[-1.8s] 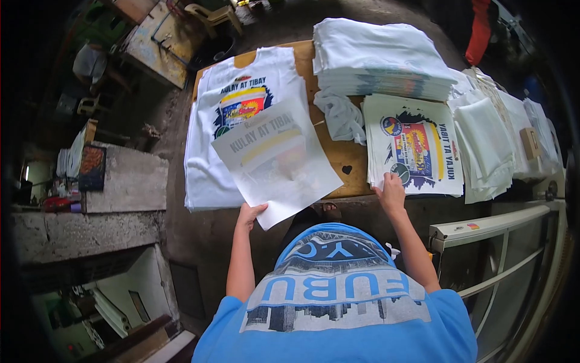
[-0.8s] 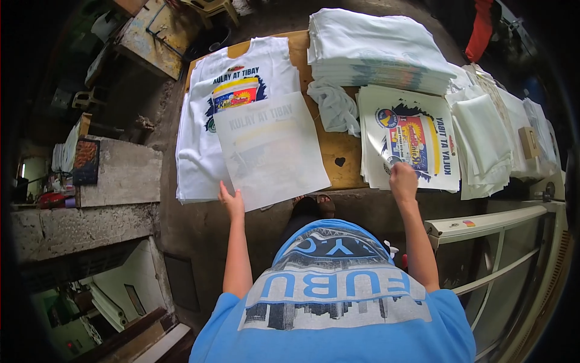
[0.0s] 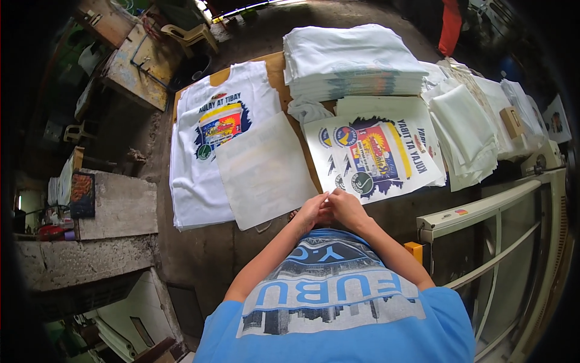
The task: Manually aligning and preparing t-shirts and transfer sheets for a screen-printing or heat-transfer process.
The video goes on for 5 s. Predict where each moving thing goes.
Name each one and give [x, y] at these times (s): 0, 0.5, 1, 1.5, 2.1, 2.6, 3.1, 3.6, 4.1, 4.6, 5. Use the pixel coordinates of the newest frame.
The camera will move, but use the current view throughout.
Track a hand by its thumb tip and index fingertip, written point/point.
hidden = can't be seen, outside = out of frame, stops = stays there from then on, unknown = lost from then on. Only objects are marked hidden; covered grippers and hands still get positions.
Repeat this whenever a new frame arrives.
printed transfer sheet: [379, 150] [379, 153] [429, 109] [460, 102] [495, 126] [531, 143] [526, 148] [501, 129] [391, 135] [270, 184] [243, 175]
printed transfer sheet: [324, 156] [326, 158] [359, 154] [359, 148] [361, 149] [362, 140] [350, 141] [345, 140] stops
printed transfer sheet: [426, 143] [426, 143] [426, 143] [426, 143] [440, 153] [451, 168] [421, 168] [401, 160] stops
left hand: [325, 191]/[334, 200] [325, 196]/[328, 201] [324, 196]/[323, 196] [364, 189]/[349, 157] [403, 191]/[425, 177] [402, 186]/[422, 187] [374, 187]/[389, 183] [446, 216]/[449, 211] [337, 152]/[339, 146] [240, 203]/[233, 197] [205, 201]/[198, 192]
right hand: [333, 204]/[333, 201] [350, 198]/[352, 180] [469, 130]/[467, 131] [474, 127]/[475, 129] [525, 171]/[525, 173] [564, 212]/[568, 211] [552, 217]/[555, 217] [517, 191]/[519, 187] [419, 177]/[421, 167] [318, 195]/[319, 193] [301, 200]/[298, 199]

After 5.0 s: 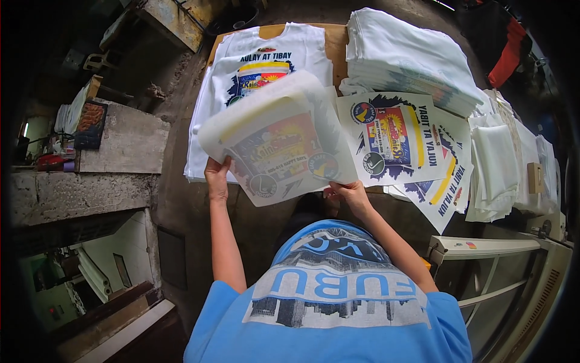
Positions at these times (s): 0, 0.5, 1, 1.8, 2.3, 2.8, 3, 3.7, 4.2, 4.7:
printed transfer sheet: [279, 141] [277, 149] [317, 129] stops
printed transfer sheet: [388, 138] [388, 138] [393, 138] [318, 81] [276, 70] [267, 89] [289, 132] [272, 139] [296, 94] [296, 94]
printed transfer sheet: [440, 181] [440, 181] [440, 181] [440, 181] [440, 181] [440, 181] [440, 181] [432, 169] [396, 117] [299, 127]
left hand: [229, 158]/[223, 146] [237, 152]/[233, 142] [271, 140]/[269, 138] [258, 130]/[242, 94] [224, 138]/[206, 111] [221, 141]/[208, 122] [241, 144]/[227, 129] [231, 144]/[218, 138] [335, 141]/[367, 148] [223, 136]/[253, 106]
right hand: [333, 184]/[329, 182] [348, 190]/[349, 170] [378, 141]/[376, 138] [436, 167]/[411, 142] [395, 165]/[404, 130] [365, 164]/[368, 135] [340, 171]/[344, 152] [391, 169]/[391, 167] [383, 156]/[381, 148] [348, 180]/[346, 178]

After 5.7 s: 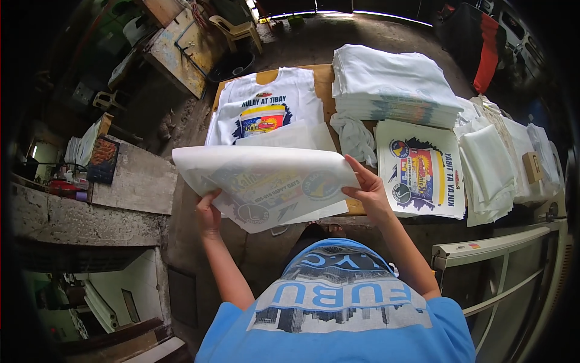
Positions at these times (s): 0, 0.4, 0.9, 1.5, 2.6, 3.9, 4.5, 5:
printed transfer sheet: [322, 141] [322, 141] [325, 166] [296, 174] [410, 143] hidden hidden hidden
printed transfer sheet: [314, 163] [314, 163] [314, 163] [295, 177] [407, 144] hidden hidden hidden
printed transfer sheet: [283, 138] [283, 138] [283, 138] [289, 159] [414, 141] hidden hidden hidden
printed transfer sheet: [267, 181] [265, 176] [272, 177] [290, 172] [409, 143] hidden hidden hidden
left hand: [216, 191]/[211, 177] [235, 197]/[231, 189] [245, 195]/[235, 191] [258, 197]/[247, 194] [287, 181]/[287, 178] [386, 242]/[398, 218] [245, 320]/[242, 301] [209, 329]/[204, 324]
right hand: [346, 191]/[350, 155] [321, 212]/[320, 192] [333, 199]/[339, 193] [333, 221]/[336, 229] [447, 202]/[450, 195] [280, 242]/[276, 246] [267, 247]/[264, 249] [222, 299]/[224, 302]

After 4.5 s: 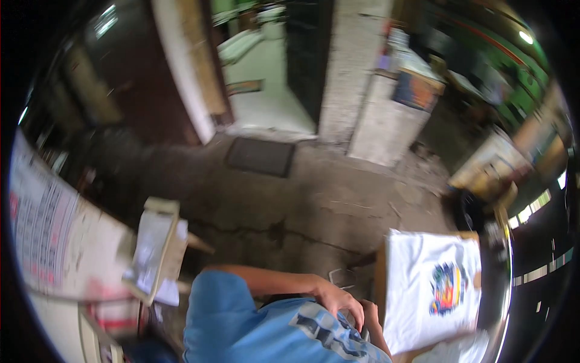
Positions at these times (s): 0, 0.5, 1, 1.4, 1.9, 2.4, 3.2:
left hand: [335, 332]/[360, 332] [310, 281]/[316, 275] [252, 231]/[252, 234] [251, 194]/[249, 196] [232, 169]/[232, 173] [184, 155]/[184, 157] [168, 163]/[175, 167]
right hand: [359, 306]/[356, 302] [298, 247]/[294, 249] [286, 229]/[284, 230] [281, 174]/[280, 177] [229, 174]/[228, 176] [194, 158]/[194, 160] [183, 169]/[184, 172]

